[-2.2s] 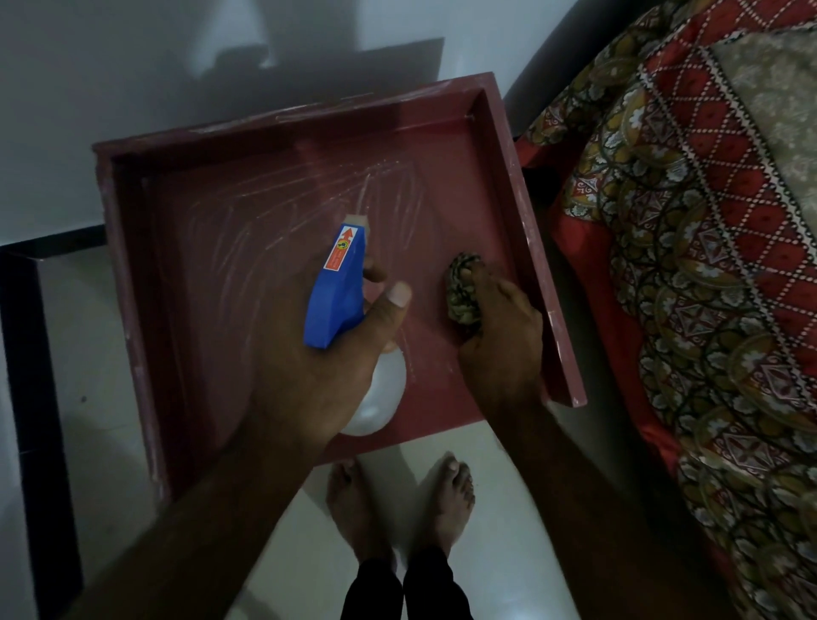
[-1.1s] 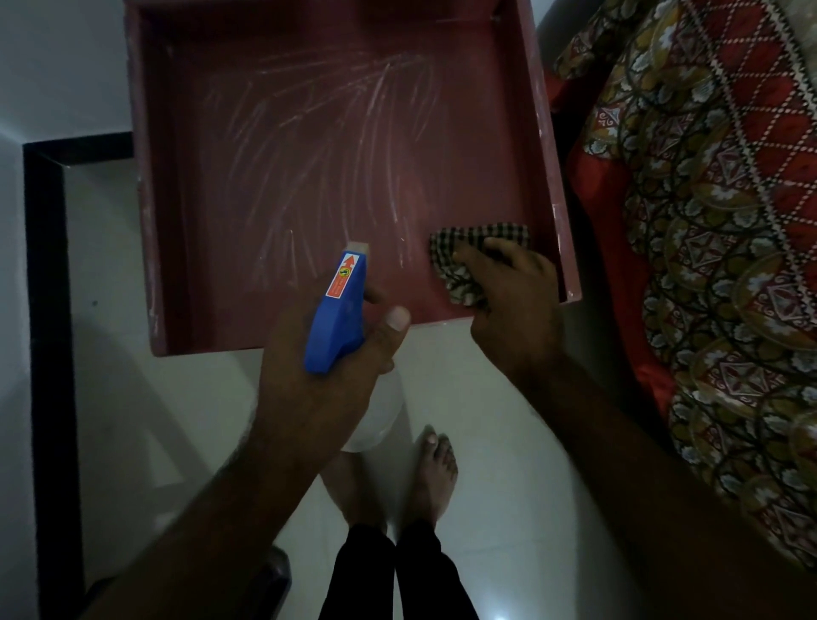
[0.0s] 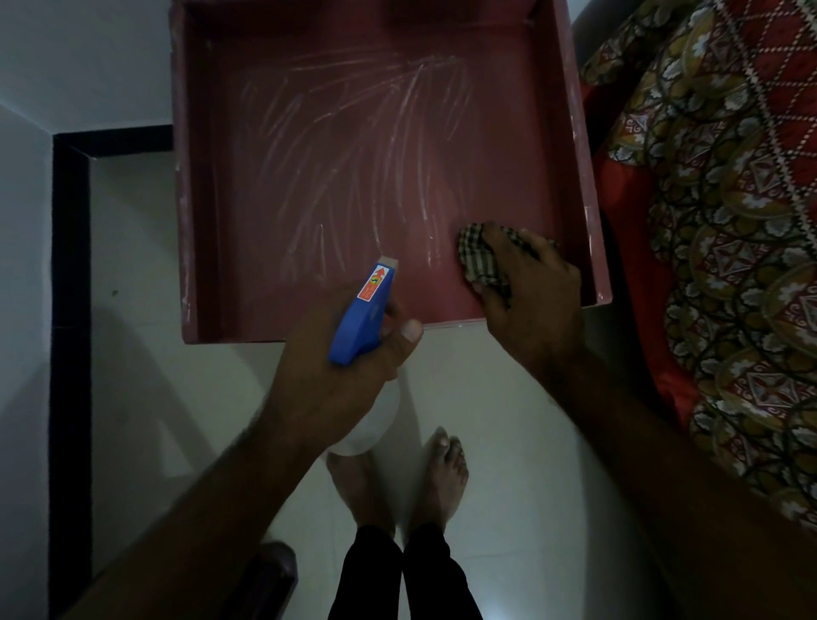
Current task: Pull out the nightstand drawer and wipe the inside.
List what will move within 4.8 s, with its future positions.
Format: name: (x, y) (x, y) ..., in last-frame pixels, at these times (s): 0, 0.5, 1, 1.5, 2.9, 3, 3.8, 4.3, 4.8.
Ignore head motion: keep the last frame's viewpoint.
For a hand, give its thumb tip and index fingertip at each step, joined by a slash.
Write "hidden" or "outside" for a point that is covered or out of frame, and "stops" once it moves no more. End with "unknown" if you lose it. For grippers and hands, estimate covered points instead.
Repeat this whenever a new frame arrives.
spray bottle with blue trigger head: (363, 355) (357, 385) (345, 343) (343, 351) (338, 323) (339, 319) (341, 281) (348, 256) (356, 229)
checkered cleaning cloth: (488, 256) (500, 269) (502, 267) (487, 265) (460, 265) (459, 254) (450, 240) (445, 213) (439, 184)
left hand: (412, 322)/(398, 317) (411, 352)/(385, 362) (388, 304)/(366, 320) (388, 317)/(369, 323) (399, 294)/(383, 281) (399, 290)/(383, 278) (394, 243)/(373, 248) unknown
right hand: (482, 285)/(493, 227) (497, 298)/(516, 245) (500, 298)/(516, 251) (486, 300)/(479, 251) (473, 296)/(469, 241) (474, 282)/(471, 227) (462, 273)/(458, 212) unknown

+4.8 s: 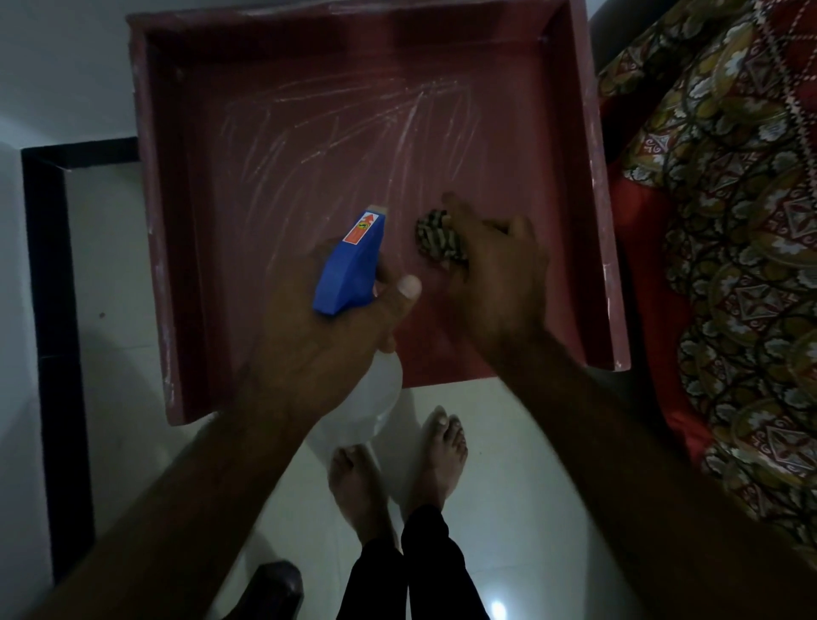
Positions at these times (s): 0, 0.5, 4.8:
spray bottle with blue trigger head: (352, 326) (354, 306) (311, 232)
checkered cleaning cloth: (443, 238) (462, 216) (423, 64)
left hand: (408, 279)/(391, 282) (407, 257)/(387, 261) (369, 185)/(349, 201)
right hand: (454, 275)/(453, 201) (472, 251)/(482, 180) (432, 85)/outside

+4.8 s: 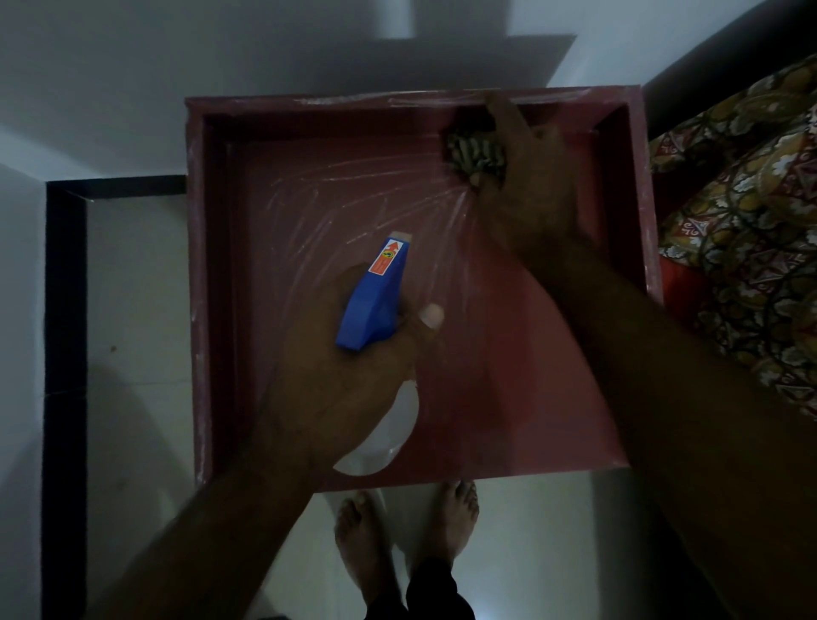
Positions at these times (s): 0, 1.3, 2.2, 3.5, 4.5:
spray bottle with blue trigger head: (374, 354) (364, 484) (395, 619) (358, 574) (356, 564)
checkered cleaning cloth: (476, 153) (489, 354) (506, 470) (514, 438) (500, 448)
left hand: (439, 314)/(411, 318) (431, 448)/(407, 440) (447, 578)/(423, 558) (398, 531)/(378, 521) (405, 513)/(375, 524)
right hand: (484, 174)/(501, 91) (512, 390)/(509, 326) (525, 497)/(515, 450) (518, 462)/(539, 401) (507, 474)/(526, 417)

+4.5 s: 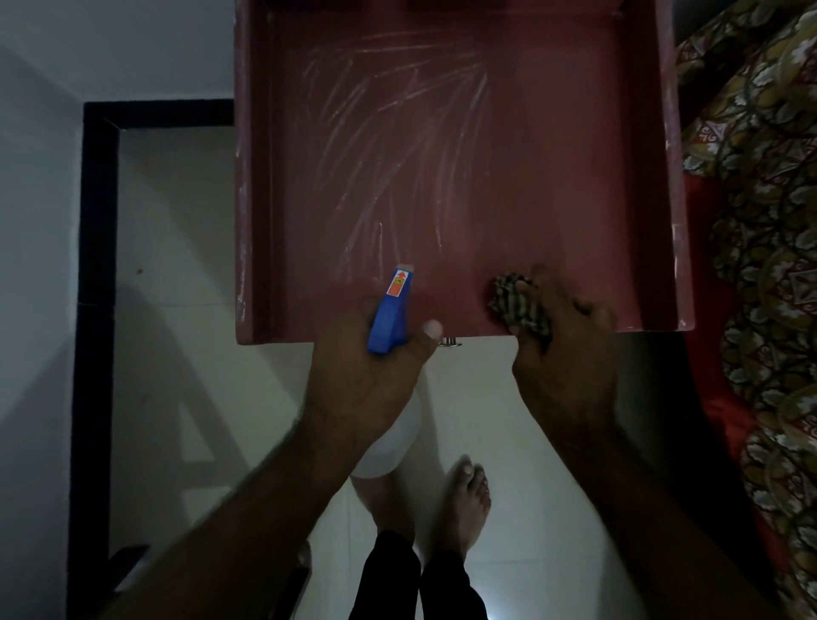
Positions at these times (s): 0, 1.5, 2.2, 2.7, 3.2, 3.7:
spray bottle with blue trigger head: (386, 367) (350, 330) (361, 288) (377, 277) (380, 272) (378, 245)
checkered cleaning cloth: (520, 304) (451, 266) (446, 204) (464, 175) (477, 160) (525, 136)
left hand: (433, 319)/(404, 340) (398, 284)/(374, 299) (407, 237)/(383, 258) (423, 227)/(399, 246) (427, 221)/(401, 243) (425, 192)/(406, 223)
right hand: (525, 331)/(546, 269) (471, 285)/(456, 223) (458, 222)/(457, 153) (468, 188)/(474, 125) (488, 181)/(487, 116) (526, 152)/(538, 97)

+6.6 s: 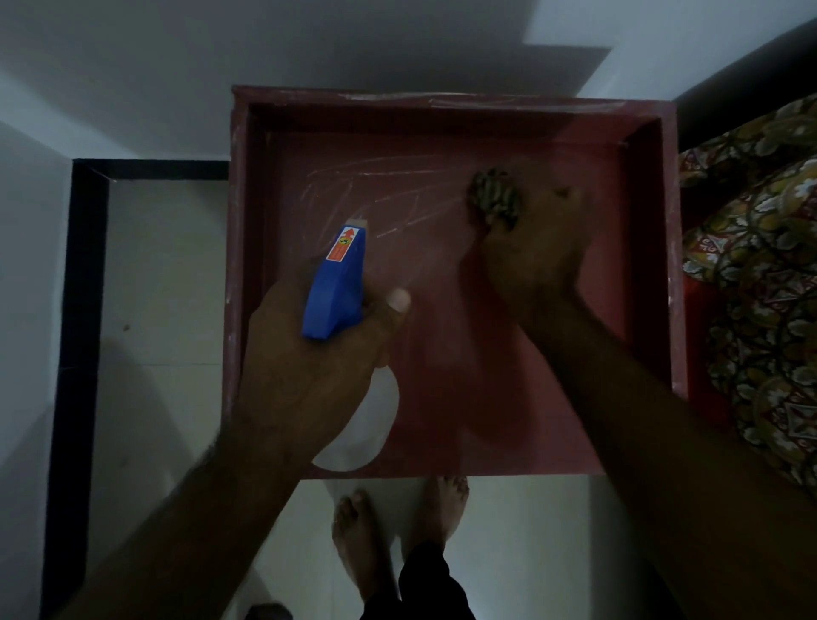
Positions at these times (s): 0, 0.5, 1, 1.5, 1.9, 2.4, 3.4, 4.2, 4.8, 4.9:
spray bottle with blue trigger head: hidden hidden (314, 322) (311, 331) (308, 341) (319, 388) (323, 575) (309, 598) (302, 578) (302, 574)
checkered cleaning cloth: hidden hidden (472, 162) (424, 156) (440, 225) (442, 299) (447, 414) (481, 414) stops

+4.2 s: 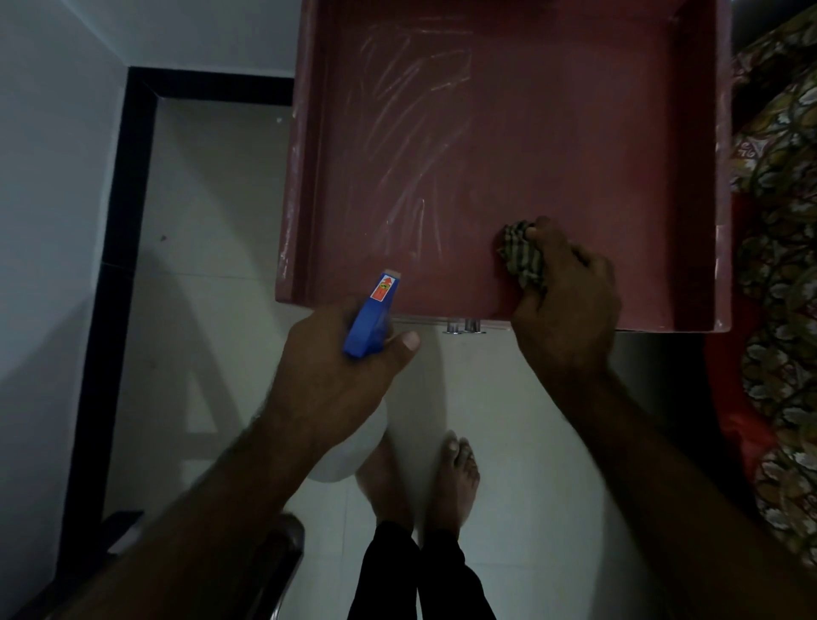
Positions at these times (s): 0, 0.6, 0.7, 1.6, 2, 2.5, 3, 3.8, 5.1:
spray bottle with blue trigger head: (360, 371) (357, 342) (358, 337) (342, 317) (338, 304) (339, 286) (340, 267) (363, 235) (364, 249)
checkered cleaning cloth: (523, 253) (524, 253) (523, 253) (439, 264) (445, 256) (432, 263) (451, 256) (459, 176) (471, 166)
left hand: (412, 331)/(384, 340) (406, 292)/(379, 309) (407, 287)/(381, 303) (391, 270)/(368, 286) (387, 254)/(365, 272) (391, 238)/(369, 257) (392, 218)/(369, 245) (414, 187)/(390, 215) (412, 201)/(388, 226)
right hand: (536, 289)/(546, 223) (536, 291)/(543, 225) (535, 288)/(544, 223) (463, 298)/(442, 240) (472, 295)/(451, 232) (455, 296)/(439, 236) (469, 289)/(459, 224) (476, 214)/(474, 141) (478, 195)/(493, 120)

